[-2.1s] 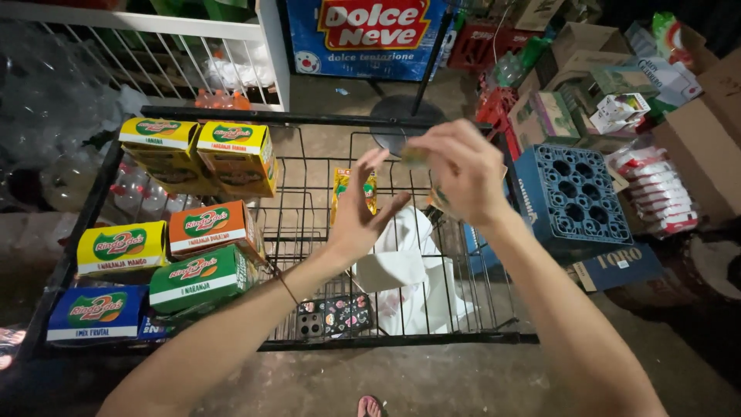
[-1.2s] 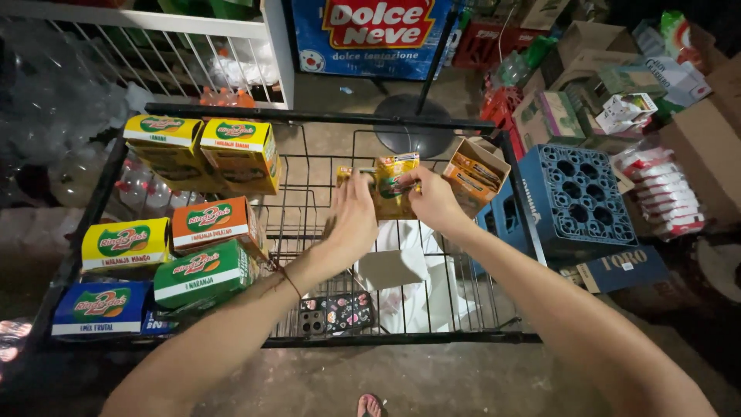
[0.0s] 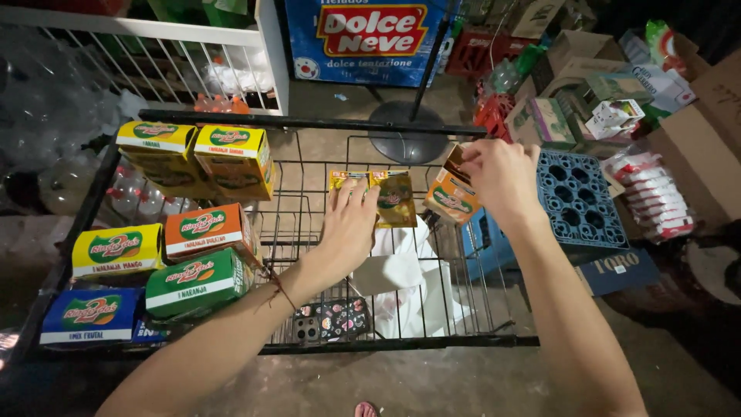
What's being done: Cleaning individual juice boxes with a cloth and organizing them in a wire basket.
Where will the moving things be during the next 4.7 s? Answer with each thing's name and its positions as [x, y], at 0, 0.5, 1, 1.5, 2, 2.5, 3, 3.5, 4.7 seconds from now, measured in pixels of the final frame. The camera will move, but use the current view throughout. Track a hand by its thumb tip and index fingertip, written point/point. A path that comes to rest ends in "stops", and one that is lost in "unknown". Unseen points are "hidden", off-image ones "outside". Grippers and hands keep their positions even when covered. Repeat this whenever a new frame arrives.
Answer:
yellow juice sachet: hidden hidden [440, 137] [382, 182] [364, 198] [359, 206] [348, 201] stops
left hand: [368, 222]/[377, 188] [373, 221]/[377, 182] [381, 200]/[375, 164] [364, 178]/[376, 155] [350, 201]/[349, 165] [339, 226]/[339, 178] [380, 238]/[370, 213] [377, 237]/[373, 209] [389, 199]/[396, 204]
right hand: [475, 163]/[466, 161] [479, 155]/[470, 161] [464, 121]/[445, 119] [407, 154]/[397, 144] [460, 165]/[459, 166] [469, 166]/[461, 168] [469, 167]/[472, 182] [472, 168]/[456, 170] [418, 146]/[406, 144]

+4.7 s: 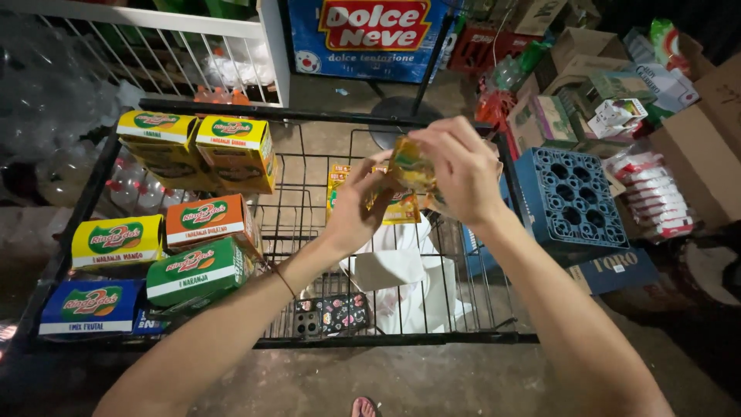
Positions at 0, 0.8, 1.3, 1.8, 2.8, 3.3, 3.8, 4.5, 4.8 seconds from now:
yellow juice sachet: [413, 164] [381, 188] [350, 205] [343, 204] [343, 204] [343, 204] hidden hidden hidden
yellow juice sachet: hidden hidden hidden hidden [464, 125] [399, 180] [382, 181] [359, 208] [357, 209]
left hand: [393, 194]/[400, 199] [367, 221]/[376, 196] [391, 236]/[385, 208] [382, 235]/[385, 219] [392, 196]/[400, 191] [401, 194]/[414, 194] [368, 196]/[382, 176] [348, 213]/[345, 179] [342, 217]/[343, 175]
right hand: [423, 140]/[411, 138] [451, 150]/[449, 143] [453, 160]/[452, 162] [468, 166]/[456, 167] [488, 103]/[474, 99] [418, 153]/[397, 158] [450, 131]/[442, 116] [466, 164]/[459, 172] [463, 168]/[460, 174]

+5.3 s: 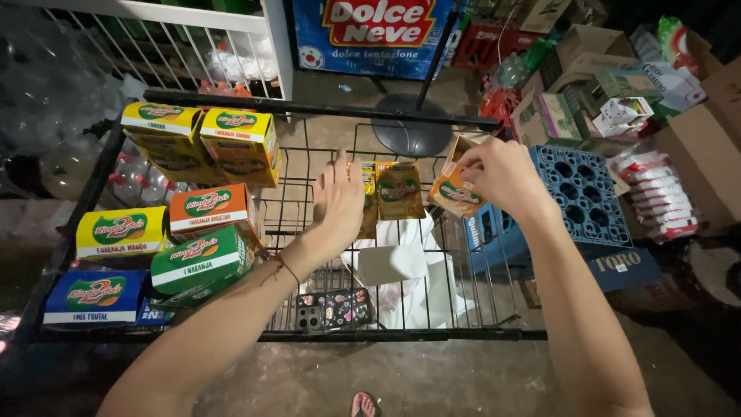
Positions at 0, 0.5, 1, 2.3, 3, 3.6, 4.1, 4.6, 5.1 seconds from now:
yellow juice sachet: hidden [466, 156] [443, 138] [398, 218] [396, 226] [397, 224] [402, 214] stops
yellow juice sachet: hidden hidden hidden hidden hidden hidden [473, 149] [428, 154] [395, 165]
left hand: [350, 206]/[355, 162] [345, 207]/[360, 164] [398, 197]/[411, 176] [386, 204]/[400, 192] [363, 216]/[385, 179] [390, 227]/[391, 223] [395, 237]/[403, 202] [402, 183]/[388, 151] [385, 172]/[395, 154]
right hand: [463, 173]/[459, 171] [465, 163]/[468, 151] [464, 117]/[461, 124] [472, 152]/[468, 153] [468, 176]/[473, 193] [468, 178]/[466, 169] [482, 135]/[482, 129] [437, 131]/[438, 126] [411, 149]/[407, 134]

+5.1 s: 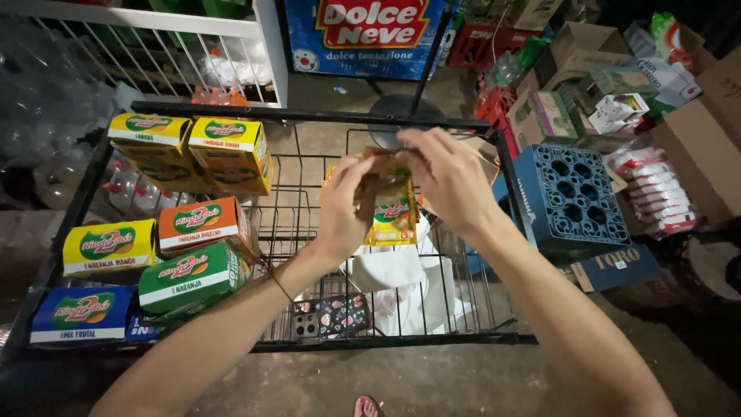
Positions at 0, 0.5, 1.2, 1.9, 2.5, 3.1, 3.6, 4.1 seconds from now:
open orange juice carton: [453, 183] [456, 175] [451, 186] [447, 191] [440, 199] [440, 199] [451, 180] [455, 173]
yellow juice sachet: [386, 171] [356, 177] [349, 193] [344, 195] [332, 198] stops
yellow juice sachet: hidden hidden hidden hidden [450, 146] [393, 170] [378, 177] [387, 201]
left hand: [377, 178]/[386, 160] [343, 181]/[351, 154] [354, 211]/[339, 168] [366, 231]/[356, 183] [384, 195]/[384, 172] [385, 183]/[401, 174] [374, 197]/[384, 175] [361, 211]/[382, 173]
right hand: [401, 155]/[397, 140] [438, 195]/[454, 177] [446, 196]/[454, 179] [456, 180]/[456, 180] [454, 118]/[461, 121] [406, 152]/[415, 141] [450, 196]/[458, 200] [447, 193]/[451, 187]

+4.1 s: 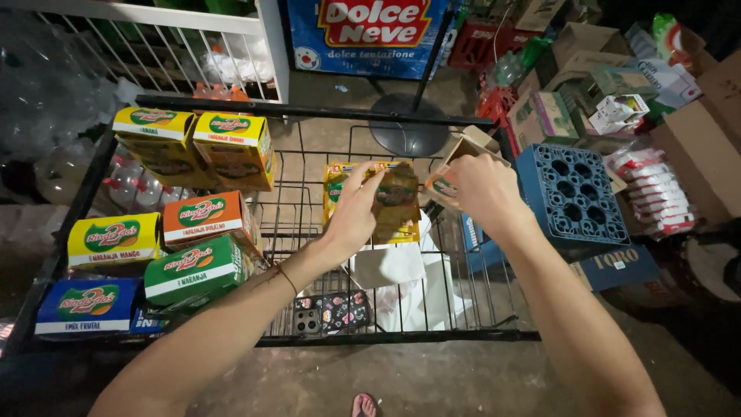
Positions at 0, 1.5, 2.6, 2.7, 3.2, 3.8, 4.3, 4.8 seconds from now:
open orange juice carton: [460, 169] [450, 182] [448, 191] [448, 191] [448, 191] [451, 181] [460, 185] [461, 186]
yellow juice sachet: hidden [464, 152] [480, 132] [466, 137] [405, 176] [381, 163] [378, 179] [378, 185]
left hand: [364, 207]/[385, 170] [401, 239]/[407, 215] [417, 233]/[412, 198] [418, 209]/[409, 177] [387, 178]/[373, 139] [359, 176]/[376, 150] [368, 204]/[370, 171] [366, 204]/[375, 169]
right hand: [450, 189]/[454, 184] [466, 149]/[472, 159] [524, 96]/[507, 95] [504, 100]/[492, 99] [416, 147]/[413, 134] [443, 190]/[456, 170] [454, 199]/[461, 185] [453, 203]/[468, 195]

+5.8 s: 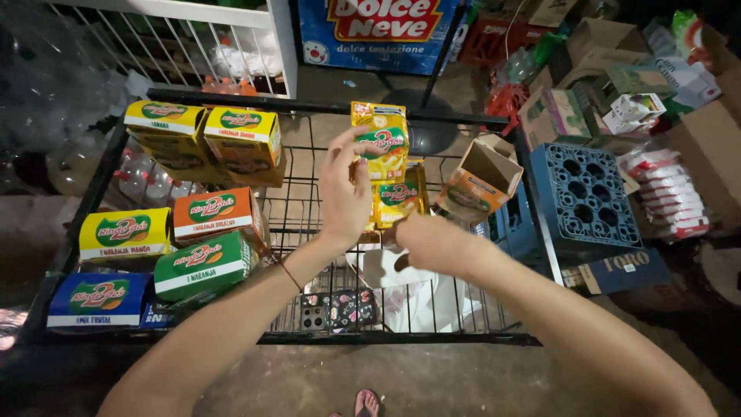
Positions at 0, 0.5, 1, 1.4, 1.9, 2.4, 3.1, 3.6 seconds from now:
white cleaning cloth: [388, 266] [392, 264] [406, 184] [406, 183] [360, 169] [373, 167] [367, 164] [359, 171]
yellow juice sachet: [381, 140] [380, 157] [367, 147] [389, 150] [367, 155] [343, 143] stops
left hand: [360, 160]/[381, 156] [355, 167]/[375, 158] [343, 169]/[347, 151] [374, 167]/[374, 152] [335, 145]/[382, 140] [327, 148]/[357, 140] [322, 146]/[353, 141] [332, 144]/[380, 148]
right hand: [410, 255]/[406, 255] [405, 249]/[402, 252] [424, 189]/[418, 188] [395, 177]/[396, 173] [356, 206]/[350, 186] [397, 181]/[377, 170] [395, 187]/[367, 170] [395, 205]/[357, 173]

